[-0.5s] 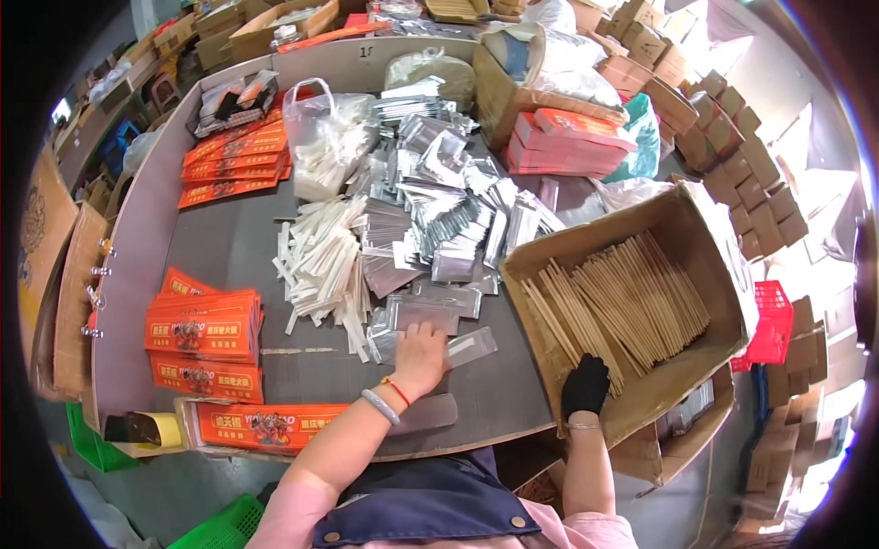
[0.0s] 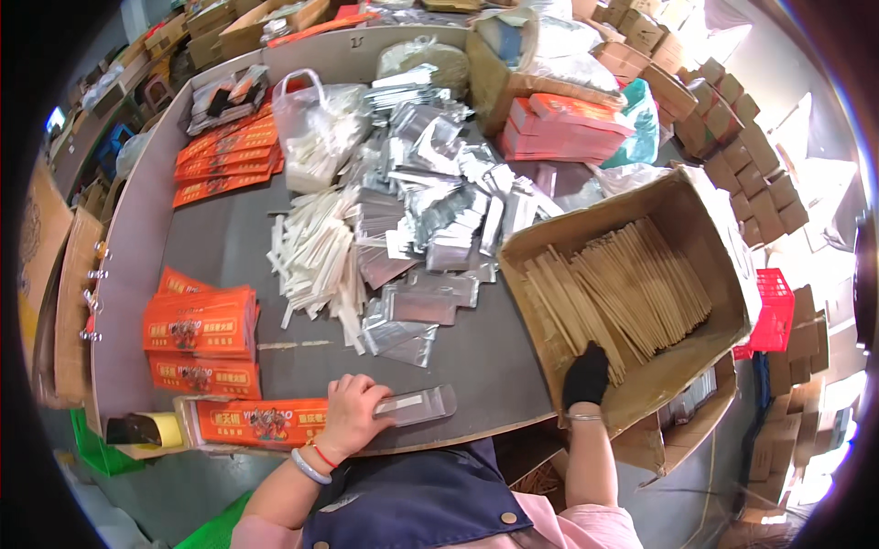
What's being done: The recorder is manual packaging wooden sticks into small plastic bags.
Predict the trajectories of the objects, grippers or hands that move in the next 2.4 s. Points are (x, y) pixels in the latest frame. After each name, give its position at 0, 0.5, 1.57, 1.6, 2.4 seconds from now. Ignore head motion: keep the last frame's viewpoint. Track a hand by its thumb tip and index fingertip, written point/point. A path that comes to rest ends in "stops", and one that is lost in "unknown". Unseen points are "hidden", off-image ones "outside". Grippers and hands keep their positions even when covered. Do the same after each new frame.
pair of wooden sticks: (582, 336) (407, 409) hidden hidden hidden
orange printed sleeve bag: (282, 423) (296, 423) (193, 323) stops
left hand: (389, 423)/(382, 400) (388, 437)/(379, 394) (368, 418)/(320, 376) (368, 418)/(321, 375) (339, 348)/(333, 347)
right hand: (579, 356)/(583, 348) (437, 411)/(431, 399) (445, 421)/(454, 380) (445, 423)/(453, 382) (577, 354)/(590, 346)

